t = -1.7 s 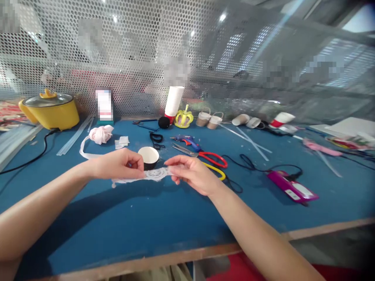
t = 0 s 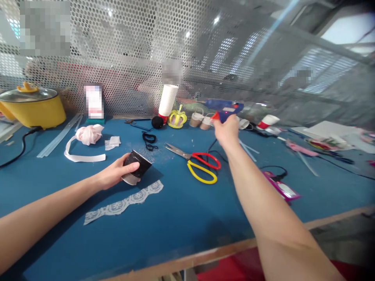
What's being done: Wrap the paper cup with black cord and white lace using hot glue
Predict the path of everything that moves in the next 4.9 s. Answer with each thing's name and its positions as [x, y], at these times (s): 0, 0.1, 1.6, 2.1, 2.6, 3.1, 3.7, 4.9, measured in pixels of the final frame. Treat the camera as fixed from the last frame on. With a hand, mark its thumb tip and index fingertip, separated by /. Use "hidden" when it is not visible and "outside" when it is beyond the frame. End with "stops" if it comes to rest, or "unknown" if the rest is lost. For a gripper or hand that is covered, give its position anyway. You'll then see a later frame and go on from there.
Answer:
blue hot glue gun: [224, 108] [236, 98] [171, 164] [170, 163] [170, 163] [172, 157] stops
left hand: [141, 163]/[139, 160] [142, 164]/[140, 161] [135, 153]/[133, 161] [133, 151]/[133, 162] [134, 150]/[135, 162] [134, 151]/[136, 160] [133, 150]/[135, 158] [132, 147]/[135, 158]
right hand: [214, 120]/[218, 115] [229, 111]/[235, 102] [165, 172]/[171, 178] [165, 172]/[175, 181] [167, 173]/[174, 181] [167, 166]/[174, 177] stops

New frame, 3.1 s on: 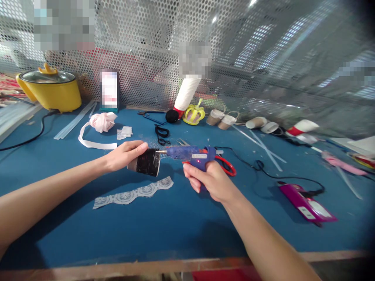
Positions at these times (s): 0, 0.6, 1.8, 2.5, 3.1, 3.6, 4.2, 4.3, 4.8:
paper cup wrapped in black cord: [145, 162] [145, 159] [146, 157] [147, 148] [147, 156] stops
blue hot glue gun: [191, 155] [191, 156] [192, 156] [208, 136] [190, 135] [192, 139] stops
scissors with red and yellow handles: [218, 163] [218, 163] [218, 163] [218, 163] [218, 163] [215, 163] [217, 176] [214, 173] [219, 188]
left hand: [149, 143]/[148, 154] [147, 142]/[147, 151] [146, 139]/[147, 151] [149, 158]/[149, 144] [151, 169]/[147, 147] [150, 170]/[147, 149] [150, 169]/[147, 148] stops
right hand: [183, 164]/[189, 176] [184, 167]/[189, 177] [184, 166]/[189, 177] [202, 138]/[202, 146] [191, 134]/[197, 139] [198, 156]/[206, 158] [207, 178]/[211, 170] [207, 182]/[212, 178] [167, 143]/[166, 138]

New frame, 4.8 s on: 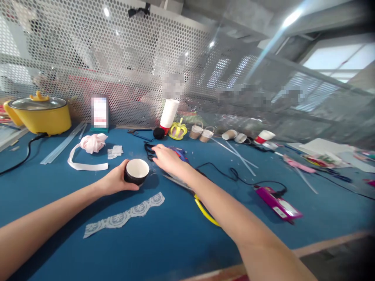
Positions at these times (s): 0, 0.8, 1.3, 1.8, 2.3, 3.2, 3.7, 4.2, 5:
white lace strip: [125, 216] [125, 216] [145, 206] [135, 186] [128, 178] [127, 172] [129, 170] [132, 177] [131, 181]
paper cup wrapped in black cord: [137, 173] [136, 172] [136, 172] [136, 172] [136, 172] [136, 172] [135, 174] [133, 196] [138, 197]
small bundle of black cord: [150, 151] [143, 147] stops
left hand: [139, 187]/[136, 163] [134, 186]/[134, 160] [153, 210]/[152, 200] [135, 188]/[126, 192] [123, 178]/[116, 182] [124, 172]/[116, 174] [126, 169]/[120, 170] [126, 178]/[118, 175] [127, 185]/[134, 179]
right hand: [155, 159]/[154, 154] [156, 187]/[155, 186] [160, 204]/[160, 204] [146, 186]/[149, 185] [144, 180]/[145, 183] [142, 178]/[146, 179] [143, 178]/[146, 173] [148, 190]/[148, 179] [152, 189]/[152, 179]

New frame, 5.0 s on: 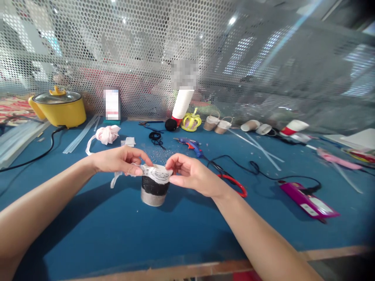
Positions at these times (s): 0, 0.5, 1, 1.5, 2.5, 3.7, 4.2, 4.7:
white lace strip: [146, 171] [149, 166] [152, 163] [152, 162] [152, 169] [155, 175] [154, 175] [155, 179]
paper cup wrapped in black cord: [155, 186] [156, 182] [160, 173] [158, 175] [160, 183] [162, 191] [160, 191] [156, 191]
left hand: [143, 174]/[150, 169] [146, 170]/[141, 169] [150, 166]/[144, 165] [149, 165]/[145, 166] [154, 172]/[148, 172] [154, 176]/[148, 175] [156, 179]/[151, 180] [155, 178]/[152, 178]
right hand: [169, 179]/[168, 170] [174, 174]/[171, 163] [169, 166]/[174, 172] [170, 165]/[173, 167] [168, 166]/[166, 152] [167, 174]/[169, 179] [157, 176]/[164, 182] [165, 185]/[167, 187]

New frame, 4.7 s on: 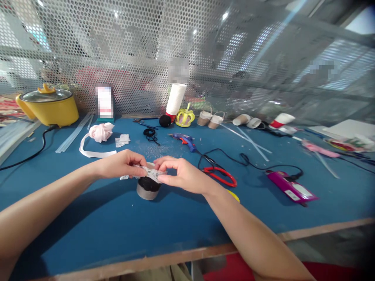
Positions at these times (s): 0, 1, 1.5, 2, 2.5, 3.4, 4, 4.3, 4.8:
white lace strip: [148, 173] [153, 174] [152, 176] [149, 179] [145, 183] [142, 180] stops
paper cup wrapped in black cord: [149, 183] [146, 158] [149, 162] [146, 160] [146, 166] [143, 161] stops
blue hot glue gun: [185, 140] [185, 140] [185, 140] [185, 140] [184, 139] [181, 166] [181, 161] [179, 159] [179, 158]
left hand: [148, 172]/[146, 172] [154, 176]/[152, 149] [156, 182]/[152, 149] [155, 174]/[148, 151] [150, 178]/[149, 156] [148, 173]/[147, 154] stops
right hand: [158, 178]/[160, 179] [162, 168]/[159, 164] [160, 170]/[158, 165] [186, 137]/[182, 140] [183, 140]/[185, 138] [176, 175]/[183, 180] [176, 170]/[182, 176] [175, 167]/[182, 174] [173, 166]/[180, 175]

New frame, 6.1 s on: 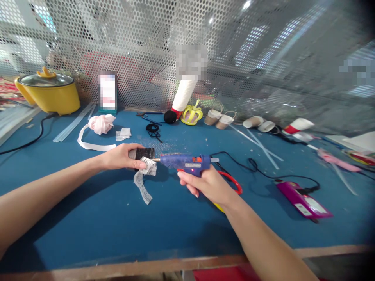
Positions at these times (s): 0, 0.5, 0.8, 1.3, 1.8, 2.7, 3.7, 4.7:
white lace strip: [139, 176] [139, 181] [140, 181] [139, 180] [139, 181] [140, 178] [140, 168] [153, 170]
paper cup wrapped in black cord: [142, 157] [145, 160] [146, 160] [145, 158] [147, 161] [145, 154] [141, 145] [149, 151]
blue hot glue gun: [186, 162] [189, 158] [191, 155] [189, 161] [192, 155] [194, 157] [190, 139] [192, 147]
left hand: [148, 165]/[147, 153] [150, 174]/[150, 150] [150, 176]/[153, 150] [149, 173]/[152, 147] [150, 178]/[153, 149] [149, 170]/[150, 143] [147, 157]/[145, 137] [150, 159]/[151, 141]
right hand: [178, 173]/[184, 181] [180, 167]/[184, 177] [182, 164]/[185, 176] [181, 171]/[185, 180] [183, 164]/[186, 175] [185, 168]/[188, 177] [184, 141]/[189, 149] [161, 155]/[160, 155]

